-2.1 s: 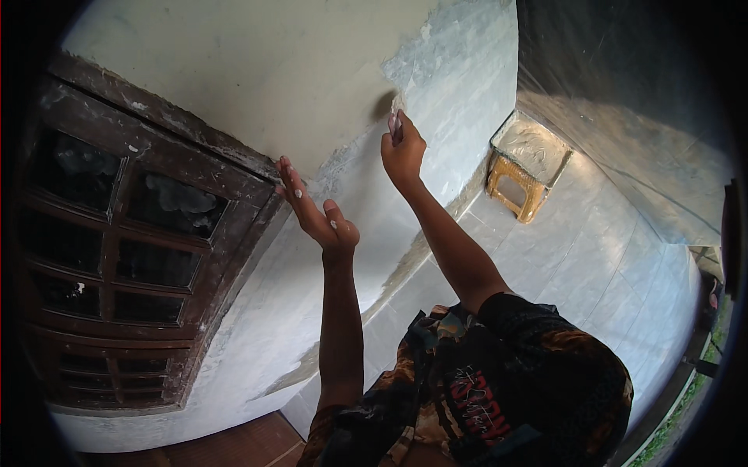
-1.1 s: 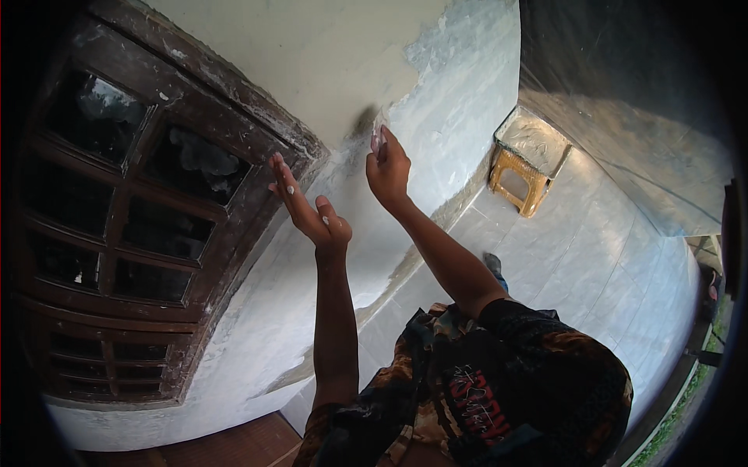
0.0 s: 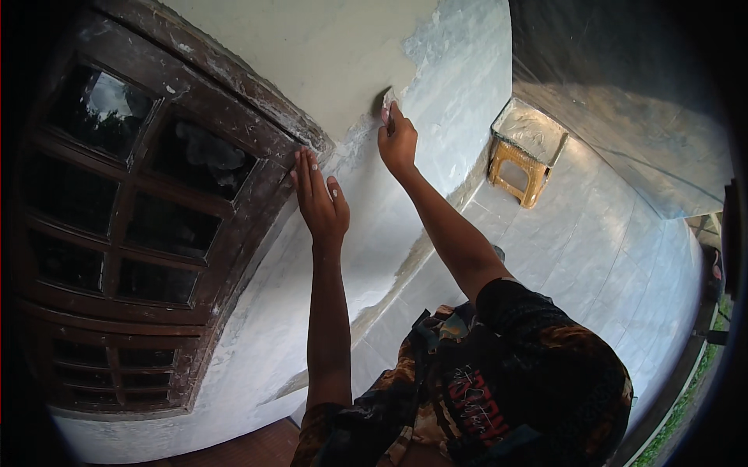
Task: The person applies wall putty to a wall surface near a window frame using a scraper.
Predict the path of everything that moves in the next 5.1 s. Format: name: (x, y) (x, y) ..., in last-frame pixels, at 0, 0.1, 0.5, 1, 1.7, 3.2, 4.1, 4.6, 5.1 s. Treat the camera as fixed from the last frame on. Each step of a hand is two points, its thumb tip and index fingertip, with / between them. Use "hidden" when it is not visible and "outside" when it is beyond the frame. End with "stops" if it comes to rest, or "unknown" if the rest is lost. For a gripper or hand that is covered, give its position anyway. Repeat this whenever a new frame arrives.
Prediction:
pink putty scraper: (388, 107) (366, 127) (383, 104) (406, 94) (379, 115) (392, 105) (342, 164) (342, 161) (347, 165)
left hand: (329, 177)/(309, 151) (327, 176)/(309, 151) (322, 165)/(303, 140) (316, 171)/(303, 142) (312, 173)/(301, 145) (312, 179)/(302, 150) (299, 191)/(290, 162) (300, 191)/(292, 161) unknown
right hand: (384, 126)/(391, 103) (362, 150)/(367, 124) (380, 125)/(388, 101) (400, 111)/(408, 88) (376, 139)/(382, 110) (387, 125)/(395, 100) (343, 185)/(348, 160) (340, 186)/(345, 155) (348, 195)/(349, 165)

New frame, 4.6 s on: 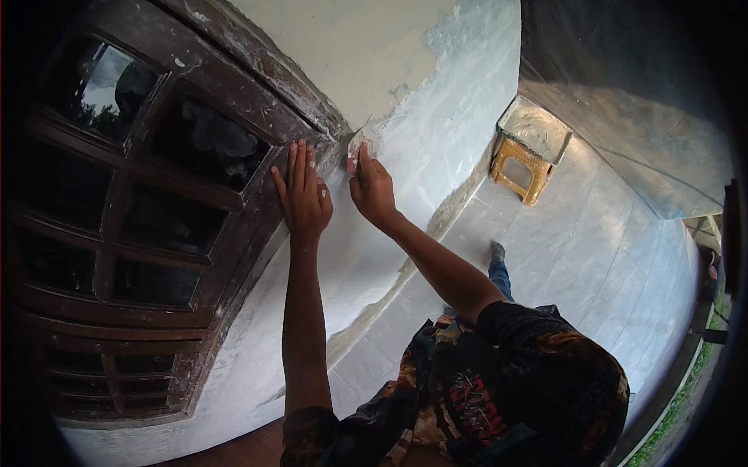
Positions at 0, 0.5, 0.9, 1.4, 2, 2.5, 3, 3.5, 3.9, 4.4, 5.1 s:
pink putty scraper: (360, 149) (365, 154) (367, 146) (377, 124) (357, 153) (366, 149) (356, 185) (444, 127) (484, 114) (508, 104) (535, 118)
right hand: (357, 175)/(365, 143) (364, 185)/(367, 155) (363, 174)/(367, 144) (369, 149)/(380, 120) (361, 177)/(364, 148) (366, 176)/(370, 144) (364, 210)/(359, 183) (453, 137)/(443, 134) (497, 116)/(486, 116) (514, 109)/(508, 107) (539, 120)/(536, 117)

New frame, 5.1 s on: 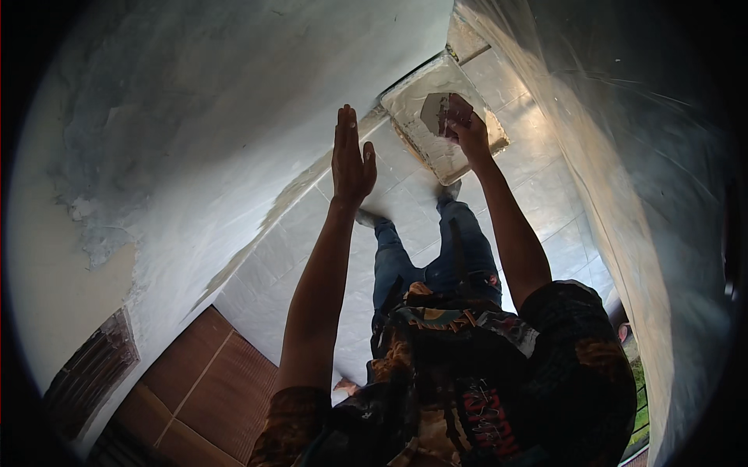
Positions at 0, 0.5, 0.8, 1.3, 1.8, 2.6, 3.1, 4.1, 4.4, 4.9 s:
pink putty scraper: (445, 114) (432, 108) (412, 101) (399, 105) (419, 114) (336, 153) (214, 240) (137, 190) (122, 185) (117, 186)
left hand: (367, 142)/(353, 109) (392, 140)/(378, 113) (392, 146)/(377, 120) (389, 151)/(374, 129) (387, 158)/(371, 132) (262, 236)/(220, 211) (184, 316)/(142, 306) (130, 313)/(95, 302) (127, 321)/(92, 308) (126, 323)/(92, 313)
right hand: (448, 122)/(449, 110) (433, 115)/(437, 113) (415, 106)/(418, 102) (402, 104)/(406, 102) (421, 119)/(412, 111) (345, 166)/(339, 147) (229, 257)/(217, 231) (159, 209)/(144, 195) (147, 198)/(120, 191) (141, 202)/(118, 190)

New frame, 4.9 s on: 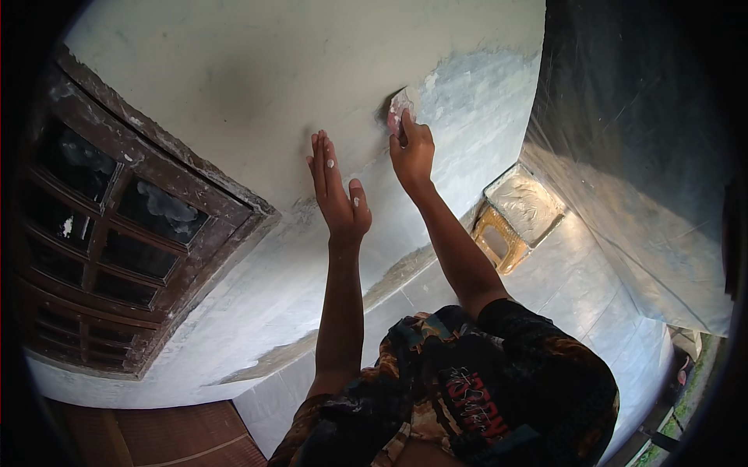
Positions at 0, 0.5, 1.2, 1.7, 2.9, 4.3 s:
pink putty scraper: (401, 111) (385, 121) (365, 148) (370, 147) (398, 121) (376, 138)
left hand: (351, 177)/(328, 138) (353, 177)/(330, 138) (333, 184)/(308, 143) (330, 190)/(305, 148) (333, 186)/(313, 149) (310, 204)/(289, 166)
right hand: (396, 138)/(404, 112) (380, 148)/(388, 121) (365, 175)/(368, 149) (369, 176)/(372, 149) (391, 148)/(399, 122) (372, 165)/(380, 139)

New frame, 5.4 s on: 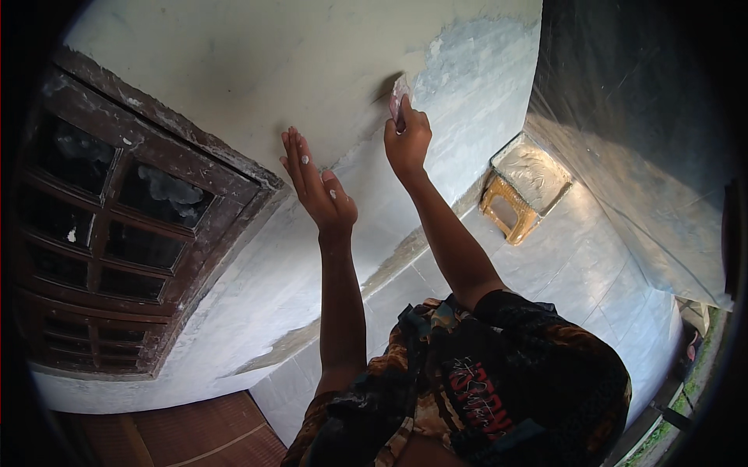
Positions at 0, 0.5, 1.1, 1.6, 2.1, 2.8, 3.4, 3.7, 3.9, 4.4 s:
pink putty scraper: (400, 99) (405, 100) (354, 153) (344, 171) (395, 106) (412, 87) (394, 93) (390, 123) (378, 113) (370, 124)
left hand: (326, 170)/(302, 133) (320, 173)/(294, 136) (318, 179)/(291, 143) (321, 178)/(296, 142) (324, 180)/(300, 143) (318, 180)/(293, 142) (313, 181)/(289, 144) (319, 178)/(295, 140) (323, 176)/(298, 138) unknown
right hand: (388, 125)/(397, 101) (397, 124)/(404, 97) (363, 171)/(364, 145) (358, 182)/(353, 157) (400, 124)/(397, 98) (406, 111)/(415, 86) (389, 121)/(401, 92) (388, 147)/(395, 121) (373, 143)/(381, 115) (365, 153)/(375, 124)

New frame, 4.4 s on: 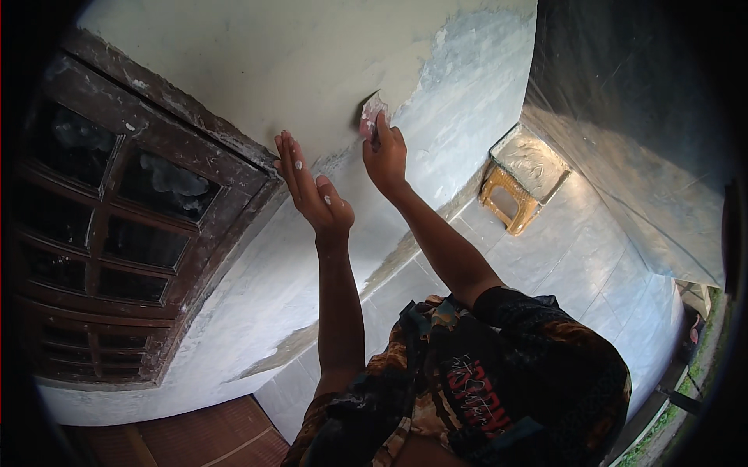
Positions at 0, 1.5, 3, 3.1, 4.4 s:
pink putty scraper: (373, 116) (343, 122) (402, 83) stops
right hand: (368, 144)/(377, 115) (345, 151)/(350, 121) (389, 111)/(399, 84) (384, 112)/(394, 85) (393, 111)/(402, 85)

